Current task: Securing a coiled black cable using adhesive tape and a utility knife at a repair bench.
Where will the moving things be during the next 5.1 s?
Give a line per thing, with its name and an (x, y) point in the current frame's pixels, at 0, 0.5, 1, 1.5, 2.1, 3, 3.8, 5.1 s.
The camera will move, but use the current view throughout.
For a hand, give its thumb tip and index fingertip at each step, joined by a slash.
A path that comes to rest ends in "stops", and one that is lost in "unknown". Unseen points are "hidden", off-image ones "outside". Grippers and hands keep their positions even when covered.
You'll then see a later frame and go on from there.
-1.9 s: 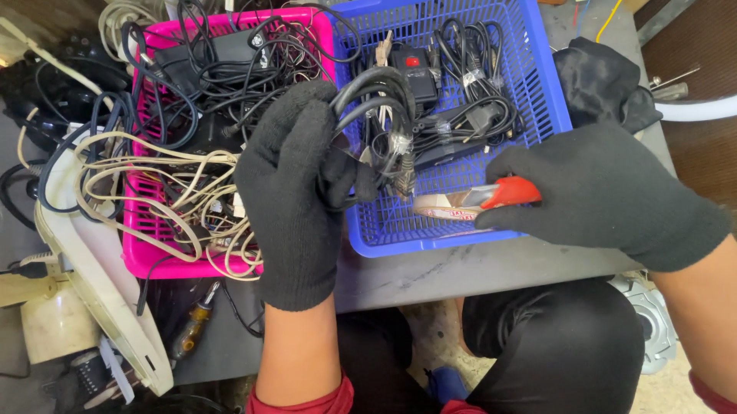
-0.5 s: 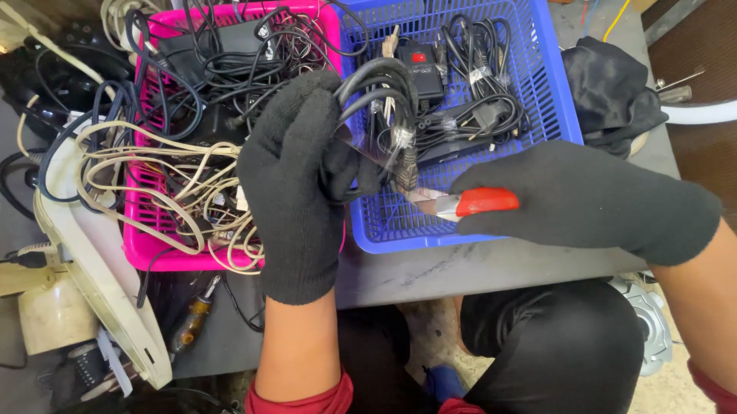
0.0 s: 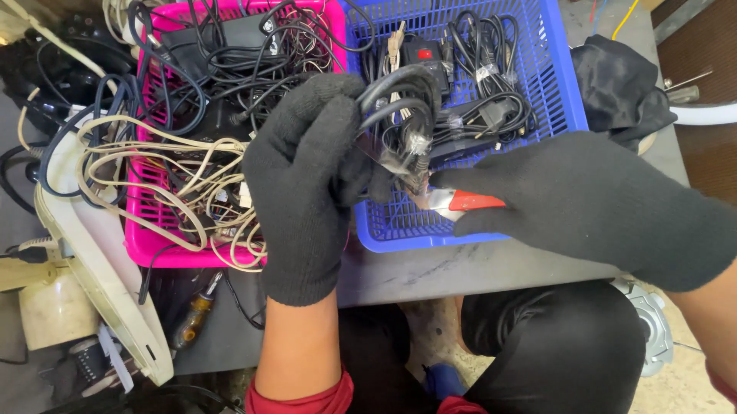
coiled black HDMI cable: (393, 124) (409, 138) (399, 133) (403, 133) (341, 120) (353, 130) (362, 124) (362, 124)
roll of clear adhesive tape: (442, 200) (442, 194) (441, 187) (444, 188) (459, 186) (489, 186) (466, 187) (445, 178)
red utility knife: (479, 201) (483, 198) (495, 201) (489, 201) (523, 185) (550, 174) (520, 184) (492, 193)
left hand: (345, 110)/(363, 92) (360, 125)/(375, 111) (352, 118)/(368, 100) (361, 123)/(372, 104) (289, 90)/(300, 68) (342, 103)/(326, 91) (422, 179)/(437, 181) (432, 160)/(435, 171)
right hand: (476, 214)/(441, 187) (470, 213)/(435, 185) (473, 220)/(429, 185) (468, 223)/(461, 208) (497, 216)/(517, 210) (519, 202)/(550, 206) (490, 207)/(507, 204) (466, 209)/(480, 199)

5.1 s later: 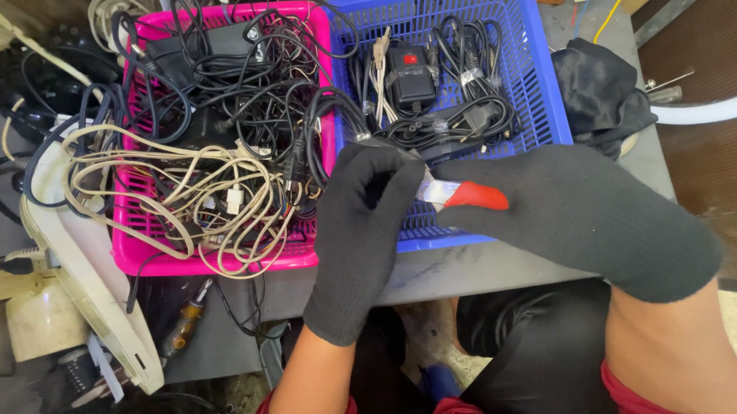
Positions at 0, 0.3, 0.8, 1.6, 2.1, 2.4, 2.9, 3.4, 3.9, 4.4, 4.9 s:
coiled black HDMI cable: (334, 132) (334, 132) (334, 132) (334, 132) (334, 132) (334, 132) (334, 132) (334, 132) (334, 132) (334, 132) (343, 164)
roll of clear adhesive tape: (428, 184) (425, 173) (428, 183) (410, 170) (419, 174) (413, 182) (414, 173) (411, 183) (443, 192) (426, 210) (426, 210)
red utility knife: (478, 197) (475, 193) (470, 189) (547, 131) (482, 174) (490, 180) (507, 195) stops
left hand: (414, 166)/(417, 178) (414, 169)/(413, 187) (413, 169)/(413, 187) (378, 161)/(392, 175) (388, 159)/(399, 165) (388, 161)/(400, 175) (406, 164)/(411, 185) (438, 186)/(433, 184) (460, 209)/(455, 197) (353, 159)/(318, 144) (325, 159)/(316, 166)
right hand: (451, 214)/(465, 204) (451, 205)/(447, 186) (446, 209)/(452, 173) (514, 135)/(552, 118) (473, 182)/(473, 145) (422, 162)/(419, 139) (450, 161)/(442, 165) (458, 168)/(468, 168) (483, 160)/(469, 164) (502, 172)/(474, 157) (486, 163)/(480, 183)

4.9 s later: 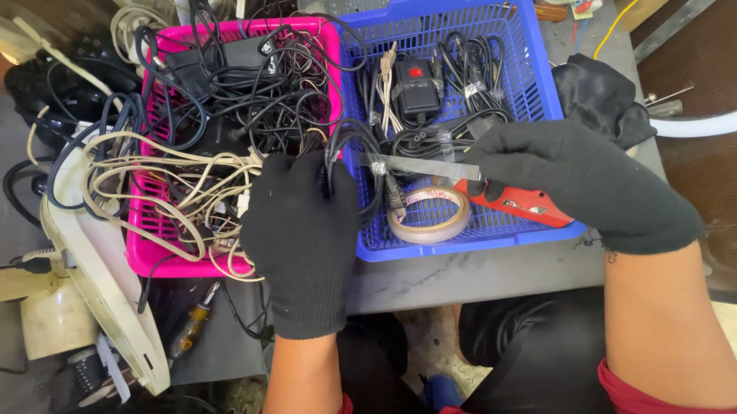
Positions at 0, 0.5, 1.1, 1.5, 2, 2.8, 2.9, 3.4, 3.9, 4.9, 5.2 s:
coiled black HDMI cable: (355, 168) (403, 149) (409, 134) (405, 137) (411, 145) (405, 147) (412, 149) (418, 165) (443, 160) (450, 174) (449, 173)
left hand: (335, 165)/(326, 171) (363, 146)/(371, 156) (352, 121)/(372, 147) (365, 123)/(382, 115) (360, 123)/(387, 104) (351, 123)/(382, 108) (358, 128)/(391, 112) (372, 132)/(384, 155) (411, 147)/(415, 113) (421, 167)/(429, 128) (422, 163)/(429, 126)
right hand: (490, 170)/(483, 189) (486, 169)/(466, 156) (488, 182)/(490, 192) (479, 173)/(474, 185) (516, 175)/(523, 222) (511, 123)/(509, 140) (479, 147)/(496, 65) (428, 138)/(410, 101) (453, 120)/(435, 97) (464, 137)/(440, 110) (463, 136)/(442, 108)

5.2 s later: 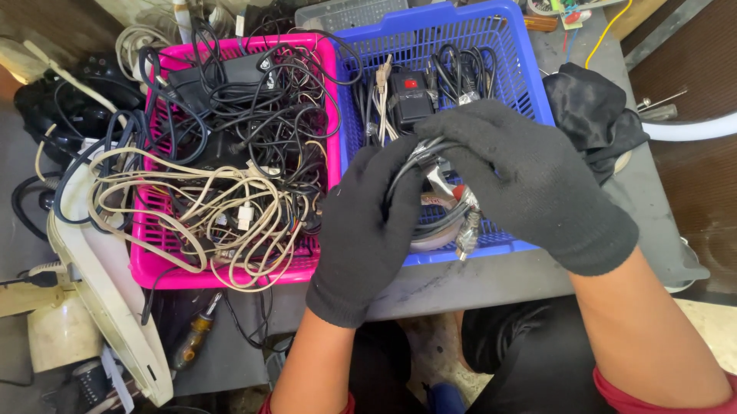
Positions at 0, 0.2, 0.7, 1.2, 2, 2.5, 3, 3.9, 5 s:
coiled black HDMI cable: (431, 187) (427, 187) (426, 188) (430, 191) (446, 203) (450, 206) (462, 234) (474, 265) (461, 254)
left hand: (410, 175)/(417, 139) (443, 186)/(419, 138) (419, 170)/(413, 141) (428, 192)/(397, 129) (454, 196)/(450, 160) (455, 196)/(448, 173) (425, 170)/(428, 163) (418, 199)/(438, 192) (435, 205)/(469, 204)
right hand: (451, 148)/(429, 122) (451, 149)/(427, 121) (452, 151)/(427, 127) (456, 152)/(434, 127) (477, 148)/(456, 132) (476, 150)/(456, 134) (466, 183)/(447, 170) (480, 217)/(449, 196) (459, 208)/(422, 188)

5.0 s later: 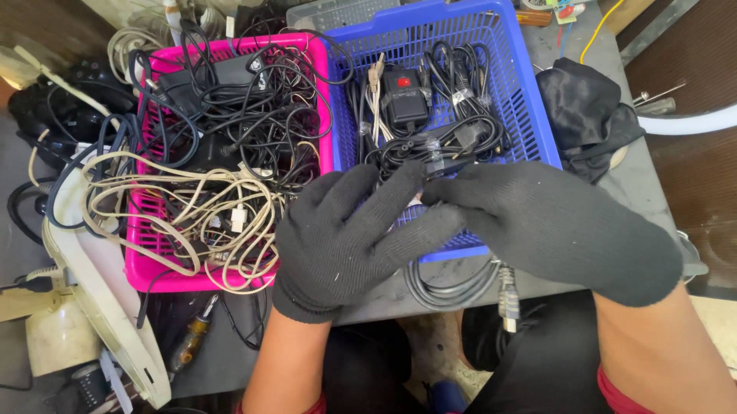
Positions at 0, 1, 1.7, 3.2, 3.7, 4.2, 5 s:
coiled black HDMI cable: (453, 260) (441, 195) (422, 184) (443, 235) (466, 230) (471, 239) (440, 224)
left hand: (425, 211)/(458, 211) (391, 192)/(406, 153) (443, 196)/(440, 160) (420, 172)/(427, 157) (451, 211)/(438, 153) (431, 187)/(460, 158) (435, 171)/(401, 75)
right hand: (451, 212)/(414, 192) (469, 140)/(445, 126) (467, 130)/(442, 116) (467, 187)/(442, 158) (497, 186)/(442, 159) (468, 198)/(477, 197) (457, 187)/(436, 170)

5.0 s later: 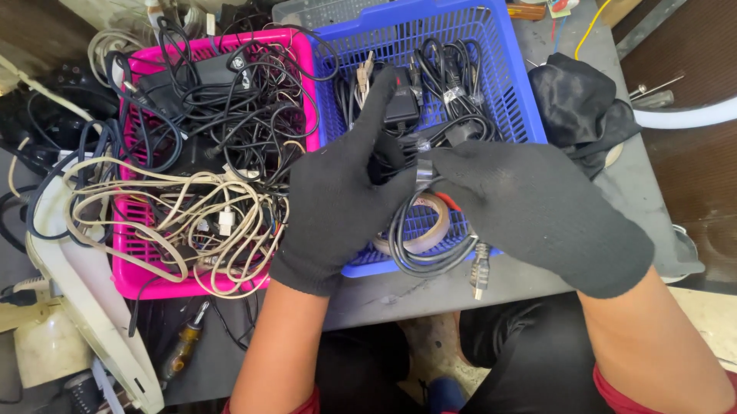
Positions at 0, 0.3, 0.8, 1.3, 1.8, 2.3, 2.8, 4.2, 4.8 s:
coiled black HDMI cable: (432, 224) (421, 198) (424, 165) (413, 171) (409, 178) (415, 187) (433, 211) (427, 179) (414, 162)
left hand: (427, 171)/(389, 73) (446, 169)/(393, 77) (352, 152)/(360, 107) (424, 179)/(427, 142) (434, 179)/(431, 144) (426, 169)/(425, 143) (413, 180)/(415, 147) (341, 135)/(354, 110) (412, 153)/(410, 128)
right hand: (450, 186)/(427, 169) (458, 161)/(423, 137) (469, 111)/(450, 95) (464, 120)/(440, 98) (449, 126)/(431, 105) (447, 137)/(430, 116) (440, 168)/(415, 136) (443, 134)/(426, 116) (429, 130)/(417, 117)

